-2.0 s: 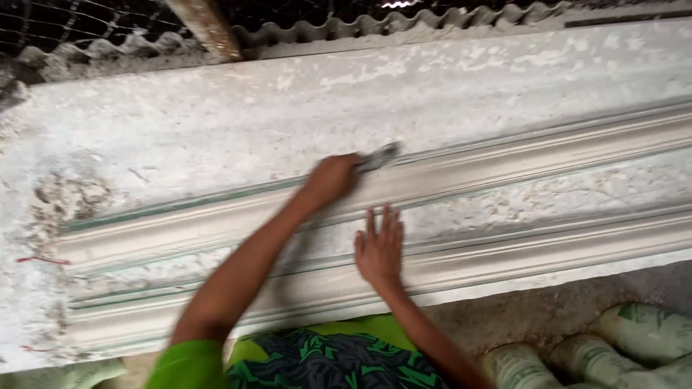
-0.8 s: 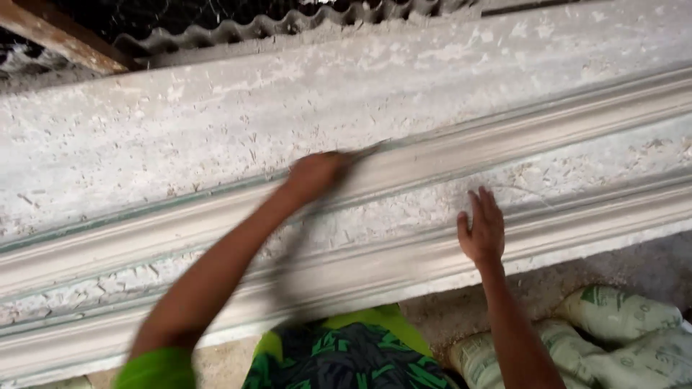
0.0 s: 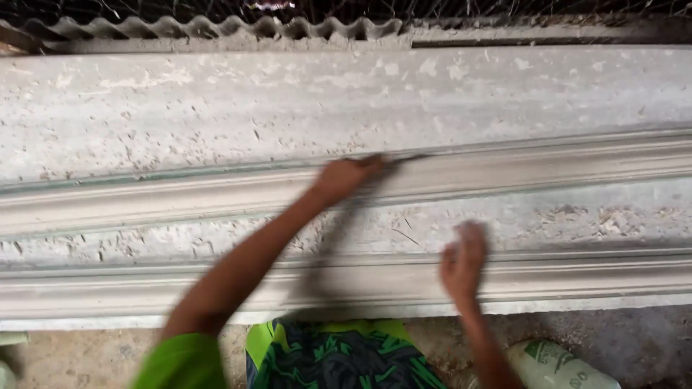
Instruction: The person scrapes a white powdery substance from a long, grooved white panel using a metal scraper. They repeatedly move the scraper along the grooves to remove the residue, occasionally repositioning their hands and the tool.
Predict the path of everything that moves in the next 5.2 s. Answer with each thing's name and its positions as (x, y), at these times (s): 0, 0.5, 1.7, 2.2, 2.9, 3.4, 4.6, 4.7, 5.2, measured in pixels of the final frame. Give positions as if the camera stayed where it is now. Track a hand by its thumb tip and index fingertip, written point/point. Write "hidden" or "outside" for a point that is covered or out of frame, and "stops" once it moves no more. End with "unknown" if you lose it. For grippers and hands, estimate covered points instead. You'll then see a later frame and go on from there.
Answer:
metal scraper: (391, 163) (389, 170) (601, 139) (547, 158) (473, 145) outside (640, 144) (673, 142) outside
left hand: (361, 183)/(376, 170) (368, 186)/(378, 175) (579, 153)/(584, 144) (514, 173)/(544, 163) (461, 159)/(464, 146) (687, 138)/(685, 130) (619, 156)/(638, 155) (647, 149)/(659, 148) outside/(690, 129)
right hand: (447, 250)/(454, 230) (507, 246)/(514, 230) (610, 251)/(612, 233) (691, 237)/outside (684, 239)/(690, 228) outside outside stops

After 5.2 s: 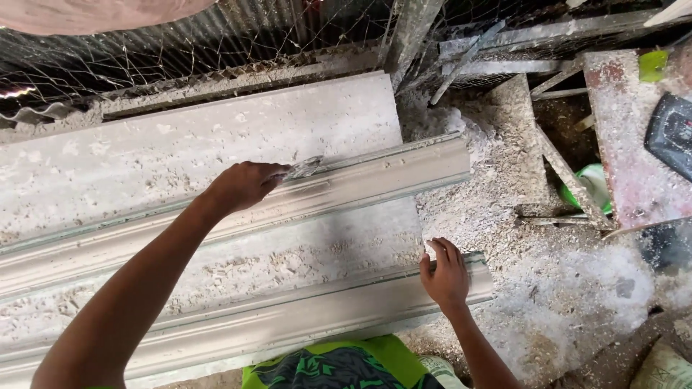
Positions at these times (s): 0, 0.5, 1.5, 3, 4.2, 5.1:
metal scraper: (296, 170) (316, 177) (321, 180) (416, 167) (441, 162) (164, 378)
long grooved white panel with green edges: (108, 244) (108, 244) (191, 242) (188, 235) (220, 236) (158, 185)
left hand: (277, 180)/(284, 172) (295, 190)/(305, 187) (305, 183)/(310, 181) (401, 179)/(408, 173) (422, 175)/(427, 167) outside/(176, 387)
right hand: (427, 255)/(429, 243) (425, 254)/(428, 241) (446, 194)/(468, 196) (451, 202)/(466, 208) (453, 202)/(470, 210) (296, 250)/(295, 236)

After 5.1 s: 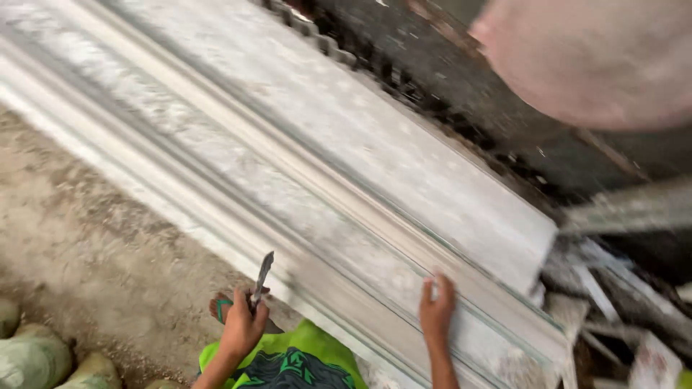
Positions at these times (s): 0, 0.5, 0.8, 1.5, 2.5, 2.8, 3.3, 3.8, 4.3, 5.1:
metal scraper: (262, 278) outside outside outside outside outside outside outside outside outside
left hand: (261, 302)/(260, 292) outside/(15, 278) outside outside outside outside outside outside outside outside
right hand: (429, 282)/(437, 273) (97, 226)/(114, 222) (28, 166)/(41, 170) outside outside outside outside outside outside outside

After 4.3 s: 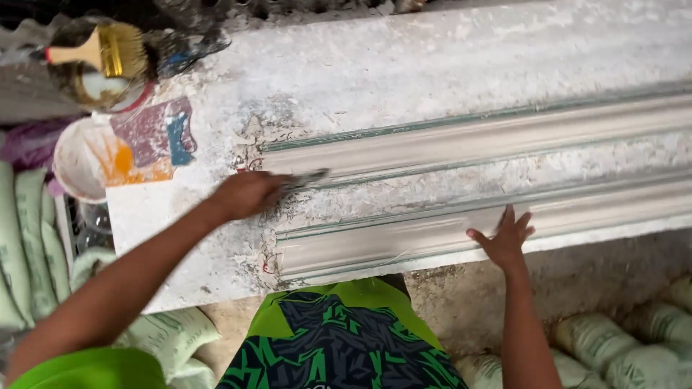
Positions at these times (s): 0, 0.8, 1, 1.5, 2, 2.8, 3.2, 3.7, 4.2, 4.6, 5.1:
metal scraper: (301, 180) (309, 177) (355, 172) (424, 161) (496, 149) (617, 137) (565, 153) outside (650, 127) outside outside
left hand: (278, 191)/(283, 184) (295, 182)/(303, 178) (336, 175)/(341, 171) (401, 174)/(408, 166) (476, 157)/(476, 153) (602, 137)/(595, 135) (560, 161)/(551, 148) outside/(689, 119) (646, 131)/(639, 125) outside outside
right hand: (467, 233)/(511, 206) (465, 230)/(513, 211) (465, 228)/(514, 211) (465, 230)/(511, 211) (468, 227)/(513, 209) (473, 233)/(510, 213) (626, 210)/(625, 208) (624, 208)/(655, 179) outside outside outside

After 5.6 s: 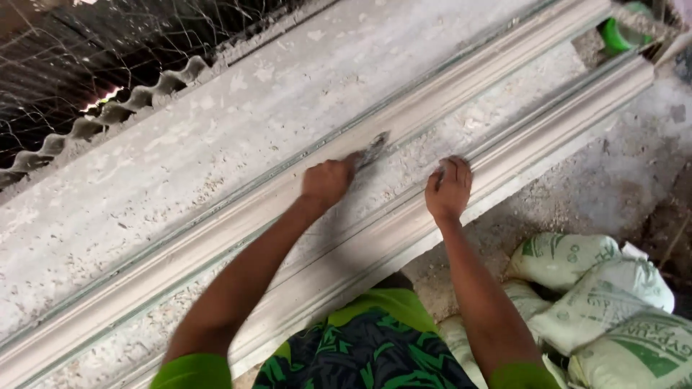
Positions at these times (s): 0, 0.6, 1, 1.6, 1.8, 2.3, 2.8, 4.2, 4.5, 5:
metal scraper: (368, 152) (420, 123) (397, 137) (496, 71) (450, 105) (522, 58) (533, 57) (550, 49) (571, 16) (570, 30)
left hand: (349, 176)/(359, 159) (398, 139)/(402, 131) (384, 153)/(388, 140) (484, 87)/(483, 78) (447, 116)/(444, 104) (515, 66)/(505, 61) (523, 70)/(523, 59) (538, 60)/(537, 53) (562, 29)/(547, 35) (549, 54)/(553, 41)
right hand: (439, 173)/(441, 164) (440, 167)/(441, 159) (564, 95)/(565, 82) (597, 69)/(595, 57) (594, 66)/(598, 53) (592, 65)/(601, 50) (601, 61)/(605, 48) (594, 66)/(601, 52) (589, 74)/(599, 55) (590, 66)/(596, 53)

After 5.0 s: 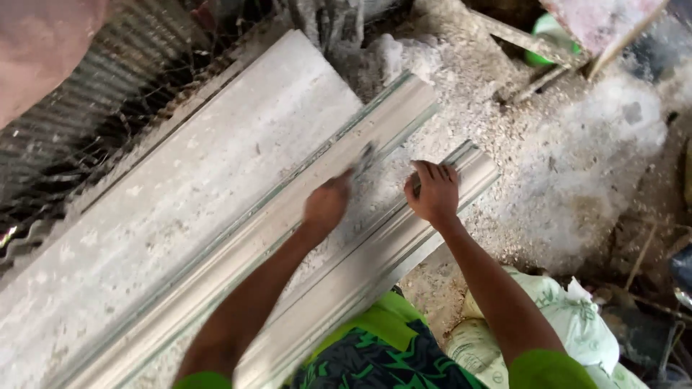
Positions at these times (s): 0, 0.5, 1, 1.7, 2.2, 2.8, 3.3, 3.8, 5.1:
metal scraper: (360, 163) (346, 175) (347, 175) (434, 96) (350, 179) (353, 200) outside outside outside
left hand: (340, 194)/(347, 175) (335, 190)/(326, 193) (332, 192)/(337, 182) (423, 121)/(419, 121) (330, 203)/(350, 189) (347, 225)/(341, 202) outside outside outside
right hand: (407, 181)/(412, 165) (408, 181)/(413, 162) (411, 178)/(413, 161) (412, 180)/(414, 162) (409, 180)/(413, 160) (415, 176)/(412, 160) (303, 256)/(295, 249) outside outside

